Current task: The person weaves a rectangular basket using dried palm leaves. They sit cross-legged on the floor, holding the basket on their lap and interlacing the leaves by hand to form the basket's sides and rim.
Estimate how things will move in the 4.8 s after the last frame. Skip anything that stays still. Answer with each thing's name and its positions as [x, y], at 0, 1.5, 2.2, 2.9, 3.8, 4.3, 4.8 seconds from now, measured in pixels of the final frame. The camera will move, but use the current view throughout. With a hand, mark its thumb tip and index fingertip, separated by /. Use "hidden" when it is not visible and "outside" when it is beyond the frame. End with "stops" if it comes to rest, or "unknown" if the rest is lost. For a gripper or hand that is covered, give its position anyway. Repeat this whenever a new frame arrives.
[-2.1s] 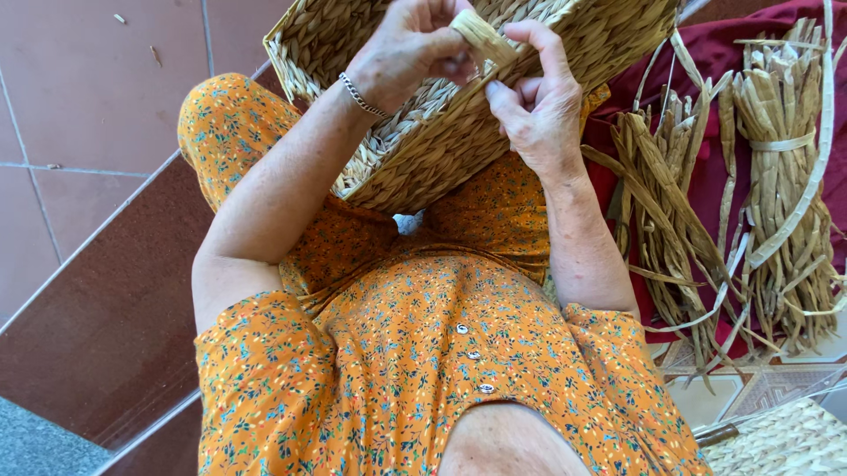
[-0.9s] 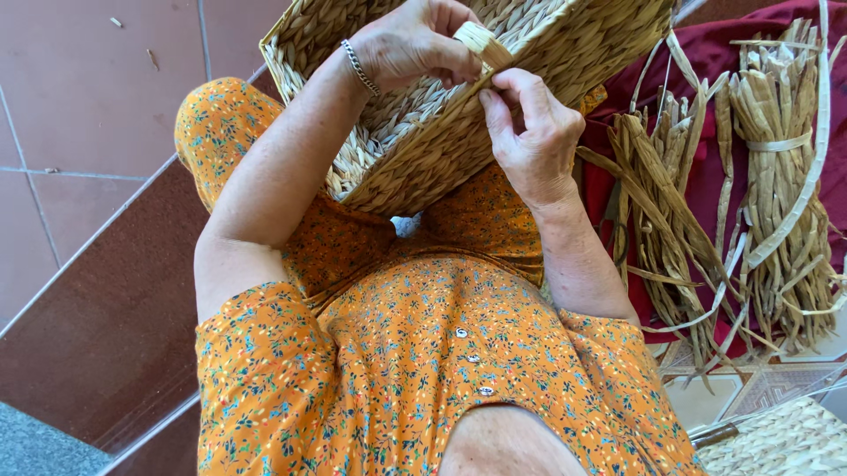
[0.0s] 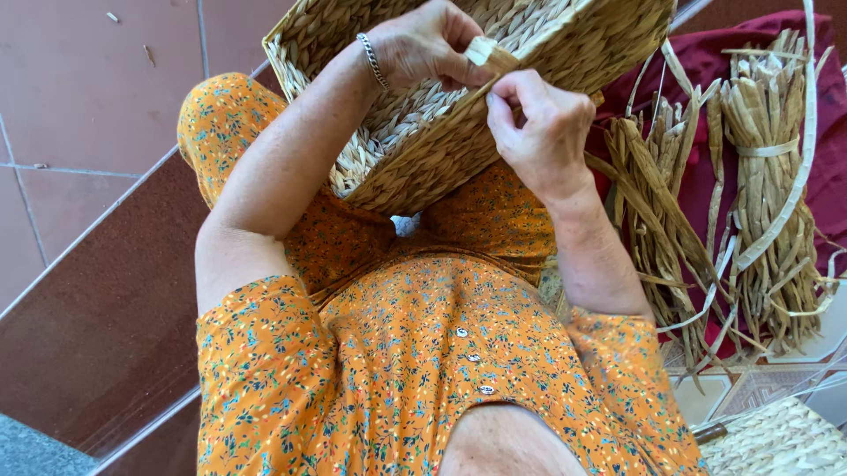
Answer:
rectangular woven basket: [463, 90] [471, 64] [464, 81] [459, 94] [453, 93] [456, 89] [469, 69]
short dried leaf strip: [490, 54] [491, 105] [468, 77] [466, 80] [469, 84] [471, 82] [479, 110]
left hand: [490, 80]/[494, 72] [492, 95]/[486, 84] [466, 74]/[470, 58] [446, 77]/[451, 63] [456, 96]/[468, 58] [456, 91]/[468, 58] [464, 118]/[462, 86]
right hand: [492, 84]/[501, 88] [480, 128]/[488, 150] [497, 78]/[509, 43] [474, 103]/[503, 51] [469, 108]/[477, 103] [472, 107]/[478, 112] [483, 130]/[492, 135]

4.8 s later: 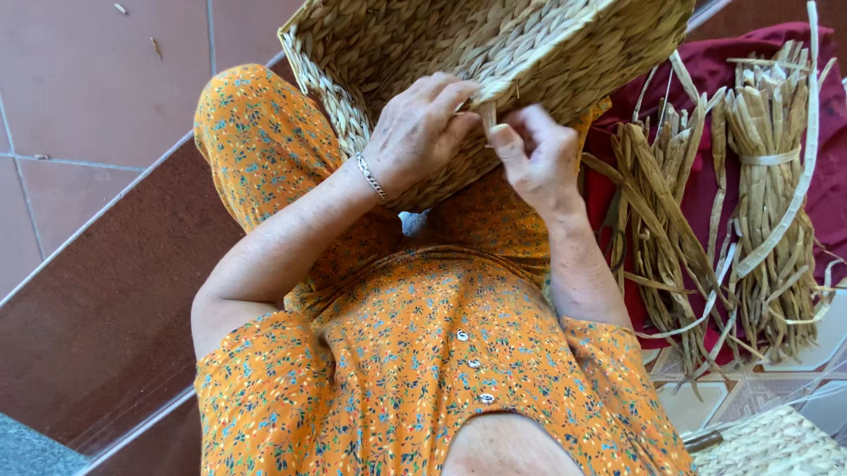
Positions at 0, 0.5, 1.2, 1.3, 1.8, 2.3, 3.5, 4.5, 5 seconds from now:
rectangular woven basket: [479, 66] [480, 65] [476, 78] [474, 81] [476, 85] [476, 87] [486, 75] [495, 75] [470, 54]
short dried leaf strip: [488, 108] [484, 110] [479, 88] [476, 90] [481, 94] [481, 89] [471, 104] hidden hidden
left hand: [473, 117]/[471, 85] [479, 106]/[466, 95] [467, 84]/[472, 73] [468, 90]/[473, 83] [466, 89]/[467, 85] [467, 96]/[476, 83] [467, 111]/[468, 86] [445, 50]/[449, 48] [416, 45]/[417, 21]
right hand: [492, 129]/[501, 134] [474, 123]/[489, 142] [488, 104]/[508, 105] [482, 106]/[505, 107] [479, 105]/[505, 115] [479, 106]/[501, 112] [485, 117]/[494, 119] [546, 85]/[580, 48] [652, 106]/[651, 104]

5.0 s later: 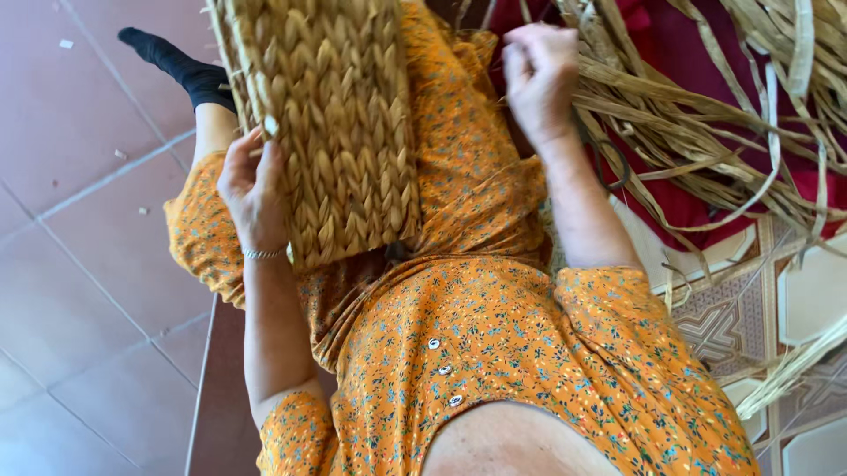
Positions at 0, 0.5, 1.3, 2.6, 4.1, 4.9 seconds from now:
rectangular woven basket: [324, 119] [317, 101] [319, 103] [213, 162] stops
long dried leaf strip: hidden hidden hidden [199, 196] [240, 155] [343, 175]
left hand: [273, 147]/[266, 129] [264, 153]/[254, 134] [260, 140]/[244, 119] [168, 191]/[179, 187] [82, 265]/[101, 260] [258, 165]/[265, 169]
right hand: [513, 40]/[510, 39] outside outside [257, 215]/[264, 213] [408, 27]/[384, 3] [363, 118]/[351, 102]

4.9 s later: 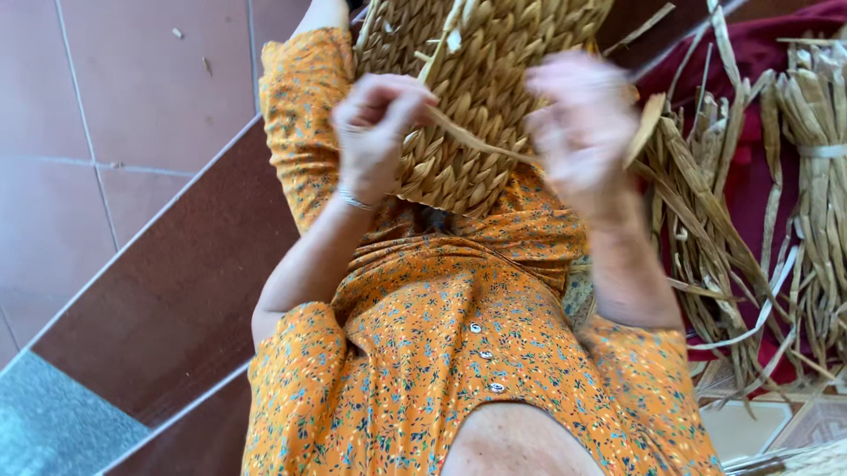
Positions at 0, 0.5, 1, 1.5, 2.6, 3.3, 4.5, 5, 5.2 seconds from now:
rectangular woven basket: [476, 86] [449, 80] [450, 82] [445, 86] [447, 86] [450, 79] [458, 76] [465, 73] [468, 69]
long dried leaf strip: [490, 145] [607, 137] [606, 135] [606, 127] [607, 123] [608, 120] [535, 91] [487, 146] [458, 170]
left hand: [412, 90]/[412, 97] [412, 48]/[418, 37] [436, 54]/[447, 53] [442, 62]/[449, 52] [450, 48]/[453, 44] [443, 42]/[449, 38] [443, 55]/[435, 42] [441, 55]/[433, 48] [451, 90]/[435, 54]
right hand: [550, 107]/[549, 86] [482, 49]/[490, 55] [461, 50]/[475, 55] [464, 52]/[477, 58] [452, 45]/[466, 54] [457, 41]/[471, 52] [515, 88]/[537, 73] [487, 158]/[493, 155] [446, 173]/[442, 165]

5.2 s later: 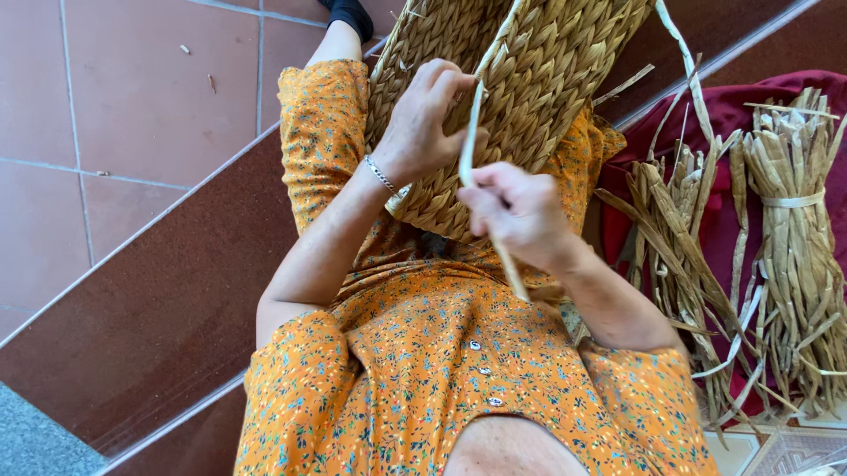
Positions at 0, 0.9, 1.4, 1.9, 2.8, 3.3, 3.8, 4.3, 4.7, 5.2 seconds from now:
rectangular woven basket: [506, 100] [491, 100] [490, 102] [486, 105] [487, 110] [488, 109] [489, 103] [491, 103] [496, 103] [490, 108]
long dried leaf strip: [476, 192] [340, 46] [298, 53] [347, 46] [366, 51] [373, 41] [385, 34] [429, 34] [494, 138] [528, 194]
left hand: [476, 116]/[466, 82] [237, 19]/[241, 24] [170, 10]/[86, 9] [180, 29]/[203, 40] [452, 95]/[453, 81] [451, 85]/[457, 77] [460, 83]/[467, 75] [468, 77]/[467, 74] [468, 81]/[466, 75] [474, 84]/[470, 78]
right hand: [468, 193]/[463, 185] [490, 79]/[498, 83] [480, 85]/[493, 79] [480, 87]/[492, 85] [476, 87]/[490, 85] [480, 90]/[491, 85] [475, 105]/[485, 95] [508, 117]/[515, 126] [568, 242]/[574, 244] [598, 299]/[606, 302]

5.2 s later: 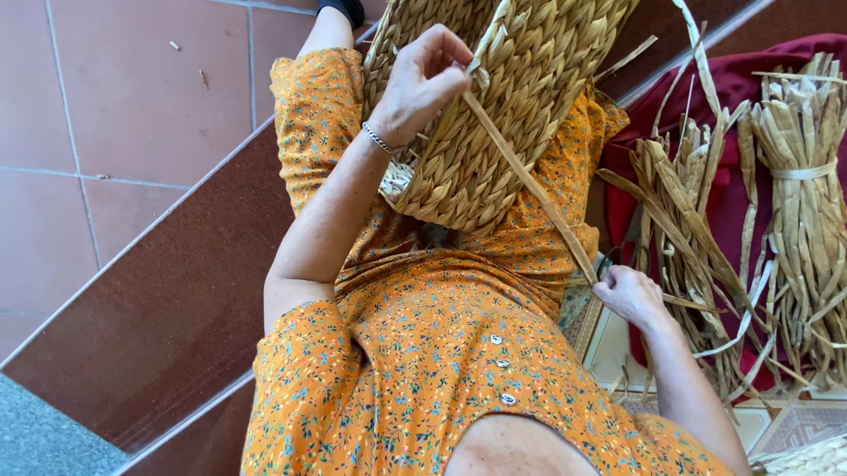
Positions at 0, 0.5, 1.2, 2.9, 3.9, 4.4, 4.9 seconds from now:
rectangular woven basket: [487, 95] [499, 96] [503, 103] [475, 98] [481, 93] stops
long dried leaf strip: [529, 182] [534, 158] [541, 150] hidden [388, 21] [406, 20] [389, 26]
left hand: [469, 71]/[466, 64] [499, 63]/[467, 71] [477, 93]/[473, 82] unknown
right hand: [603, 287]/[611, 290] [555, 170]/[558, 148] [536, 145]/[541, 166] [473, 108]/[466, 89] [473, 104]/[471, 87] [466, 92]/[473, 82] [469, 86]/[474, 85]

